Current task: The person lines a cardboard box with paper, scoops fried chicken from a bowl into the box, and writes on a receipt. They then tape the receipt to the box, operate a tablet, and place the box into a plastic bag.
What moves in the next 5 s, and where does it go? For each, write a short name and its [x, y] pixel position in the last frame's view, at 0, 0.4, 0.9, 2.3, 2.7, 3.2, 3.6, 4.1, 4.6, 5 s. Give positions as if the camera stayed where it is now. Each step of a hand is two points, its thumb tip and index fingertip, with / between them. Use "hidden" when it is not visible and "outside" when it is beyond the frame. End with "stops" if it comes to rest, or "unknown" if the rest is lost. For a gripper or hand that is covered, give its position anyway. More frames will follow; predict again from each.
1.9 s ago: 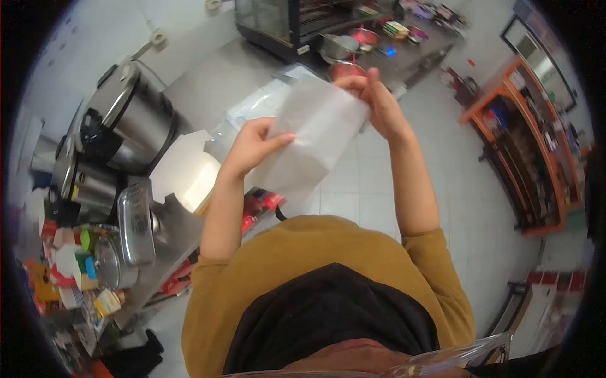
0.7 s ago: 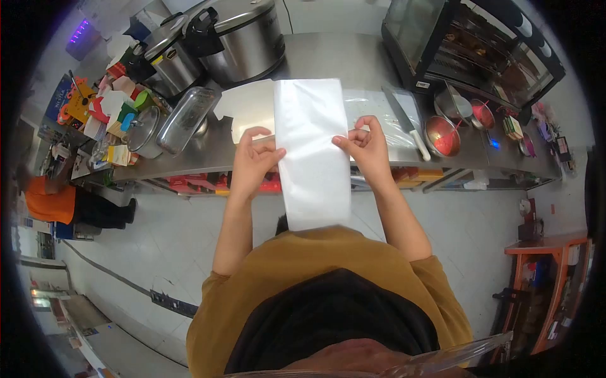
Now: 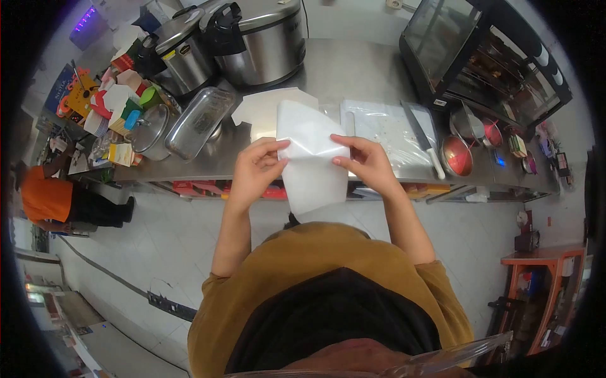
white paper sheet: [312, 155] [303, 139] [296, 147] [262, 124] [258, 102] [258, 115] [255, 109] [253, 100] [255, 101] [257, 109]
left hand: [287, 162]/[289, 144] [276, 146]/[276, 136] [271, 151]/[273, 143] [249, 120]/[257, 116] [231, 96]/[249, 95] [249, 100]/[245, 86] [240, 107]/[241, 93] [233, 104]/[236, 92] [234, 105]/[237, 94] [238, 106]/[241, 101]
right hand: [337, 160]/[333, 140] [334, 147]/[331, 136] [320, 154]/[319, 140] [276, 116]/[281, 114] [270, 99]/[267, 94] [273, 102]/[292, 91] [273, 105]/[275, 93] [271, 100]/[270, 90] [272, 103]/[272, 91] [278, 101]/[276, 96]

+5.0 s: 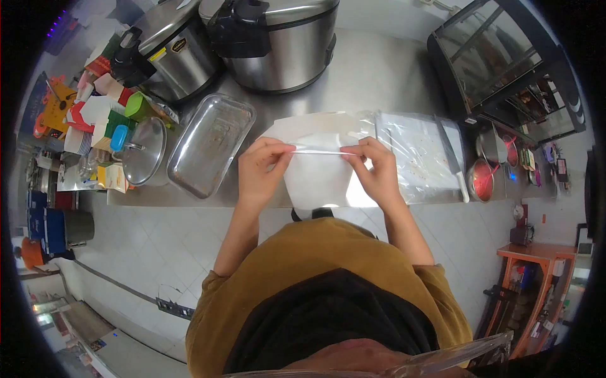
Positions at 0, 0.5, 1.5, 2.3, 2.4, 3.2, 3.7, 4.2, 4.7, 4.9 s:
white paper sheet: [318, 165] [317, 174] [312, 164] [311, 165] [310, 162] [308, 146] [303, 180] [317, 203] [359, 199] [370, 202]
left hand: [288, 156]/[292, 150] [303, 160]/[308, 155] [297, 155]/[296, 151] [302, 163]/[304, 155] [303, 156]/[303, 146] [295, 156]/[292, 137] [273, 183]/[265, 160] [285, 211]/[290, 194] [342, 194]/[344, 188] [358, 200]/[355, 191]
right hand: [347, 157]/[345, 150] [333, 172]/[333, 158] [328, 150]/[332, 148] [317, 160]/[317, 155] [318, 158]/[318, 154] [356, 134]/[335, 139] [330, 189]/[327, 165] [341, 218]/[341, 196] [391, 190]/[388, 172] [402, 189]/[406, 166]

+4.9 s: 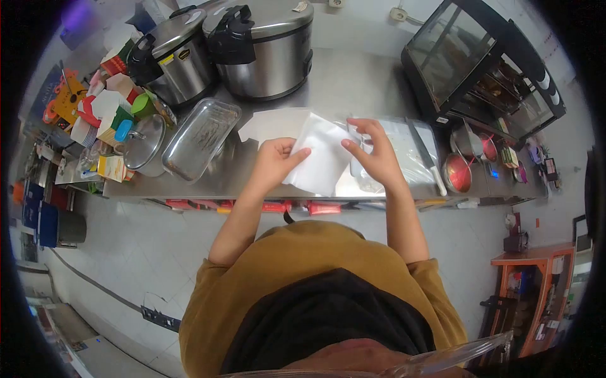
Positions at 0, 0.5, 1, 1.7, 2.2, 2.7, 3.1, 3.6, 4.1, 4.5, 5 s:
white paper sheet: [321, 155] [327, 179] [301, 182] [319, 196] [281, 172] [260, 173] [281, 161] [282, 154] [282, 153] [281, 159] [288, 166]
white cardboard takeout box: [277, 128] [277, 128] [277, 128] [277, 128] [277, 128] [277, 128] [277, 128] [277, 128] [277, 128] [280, 137] [281, 142]
left hand: [309, 152]/[309, 149] [326, 158]/[320, 145] [284, 148]/[281, 147] [300, 151]/[295, 145] [274, 159]/[282, 155] [248, 146]/[275, 138] [266, 134]/[295, 133] [267, 148]/[263, 137] [276, 156]/[272, 149] [267, 157]/[261, 150] [280, 174]/[279, 163]
right hand: [348, 141]/[350, 124] [330, 149]/[328, 146] [319, 162]/[323, 158] [320, 167]/[322, 158] [302, 151]/[304, 150] [273, 156]/[277, 154] [286, 147]/[293, 147] [294, 146]/[295, 143] [290, 149]/[291, 147] [289, 150]/[293, 150] [291, 156]/[289, 153]

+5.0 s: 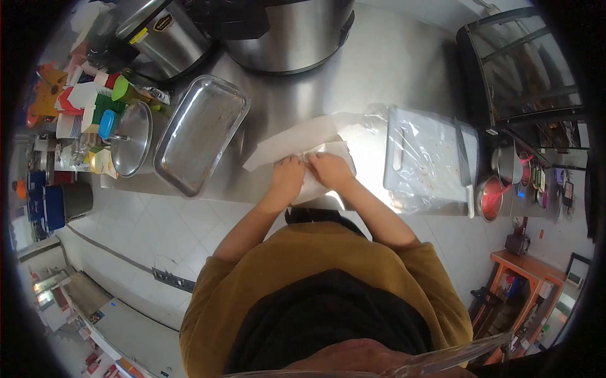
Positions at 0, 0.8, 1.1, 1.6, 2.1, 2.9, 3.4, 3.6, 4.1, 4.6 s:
white paper sheet: [311, 176] [314, 174] [317, 170] [323, 166] [323, 165] [309, 157] [313, 153] [321, 162] [325, 168] [323, 173]
white cardboard takeout box: [305, 157] [306, 155] [306, 151] [309, 150] [307, 150] [299, 141] [308, 143] [313, 153] [320, 154] [324, 164]
left hand: [300, 182]/[299, 169] [310, 159]/[304, 161] [313, 154]/[309, 158] [315, 159]/[307, 163] [314, 158]/[307, 169] [304, 166]/[300, 157] [308, 138]/[298, 142] [320, 150]/[309, 148] [320, 156]/[314, 161] [290, 178]/[286, 164]
right hand: [316, 166]/[314, 160] [325, 175]/[314, 159] [331, 163]/[325, 151] [340, 143]/[340, 142] [337, 144]/[340, 138] [323, 151]/[311, 143] [315, 168]/[316, 168] [321, 183]/[322, 183] [335, 180]/[335, 171] [358, 197]/[364, 184]

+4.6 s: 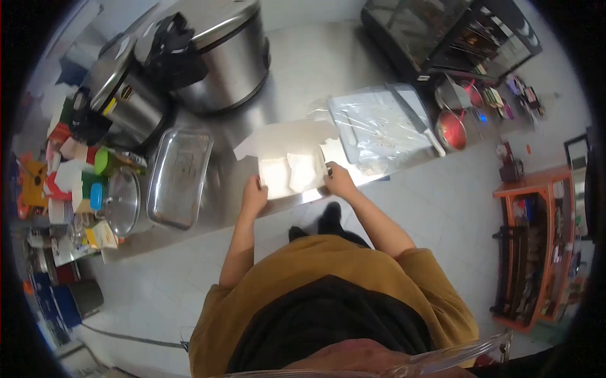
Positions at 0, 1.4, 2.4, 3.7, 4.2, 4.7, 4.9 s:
white paper sheet: [294, 174] [504, 177] [497, 122] stops
white cardboard takeout box: [290, 163] [510, 171] [501, 116] stops
steel mixing bowl: hidden [505, 110] [505, 110] [515, 118] [522, 120] [515, 123] [508, 123]
purple plastic serving spoon: hidden [532, 118] [518, 110] [524, 116] [533, 120] [536, 114] [525, 114]
fried chicken pieces: hidden [503, 109] [503, 109] [512, 115] [521, 121] [523, 117] [512, 118]
left hand: [266, 187]/[259, 177] [502, 165]/[498, 156] [499, 118]/[495, 114] [516, 123]/[513, 123] [521, 122]/[520, 123] [516, 128]/[514, 127] [511, 132]/[509, 131]
right hand: [328, 177]/[329, 165] [509, 162]/[507, 158] [515, 117]/[514, 114] [515, 124]/[515, 126] [526, 129]/[525, 130] [528, 123]/[528, 124] [517, 122]/[517, 123]

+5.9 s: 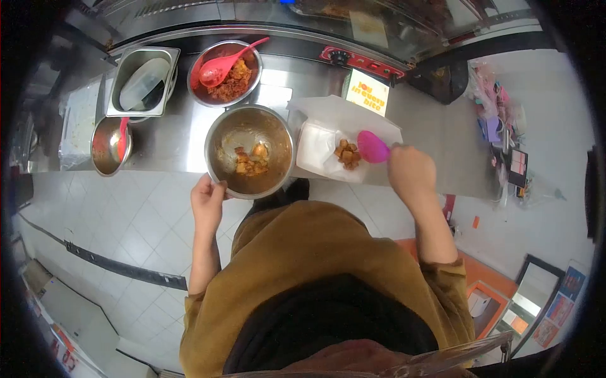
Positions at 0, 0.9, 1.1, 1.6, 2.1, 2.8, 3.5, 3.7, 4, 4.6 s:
steel mixing bowl: [250, 151] [253, 145] [272, 154] [291, 151] [264, 135] [259, 132] [327, 138] [334, 128] [333, 139] [307, 152]
purple plastic serving spoon: [374, 147] [259, 172] [260, 140] [291, 151] [285, 139] [266, 149] [337, 116] [331, 152] [329, 177] [363, 148]
fried chicken pieces: [251, 161] [269, 147] [283, 163] [289, 166] [267, 164] [261, 171] [317, 159] [321, 166] [332, 158] [350, 145]
left hand: [223, 180]/[226, 174] [221, 180]/[224, 170] [235, 186]/[237, 173] [253, 183]/[243, 194] [240, 176]/[236, 191] [238, 177]/[231, 187] [285, 171]/[273, 188] [296, 151]/[285, 167] [317, 156]/[307, 170] [266, 178]/[259, 196]
right hand: [397, 160]/[398, 161] [304, 169]/[293, 158] [313, 152]/[307, 141] [338, 167]/[331, 150] [324, 161]/[308, 139] [318, 165]/[305, 141] [374, 157]/[371, 136] [361, 181]/[360, 167] [344, 188]/[339, 187] [394, 170]/[384, 171]

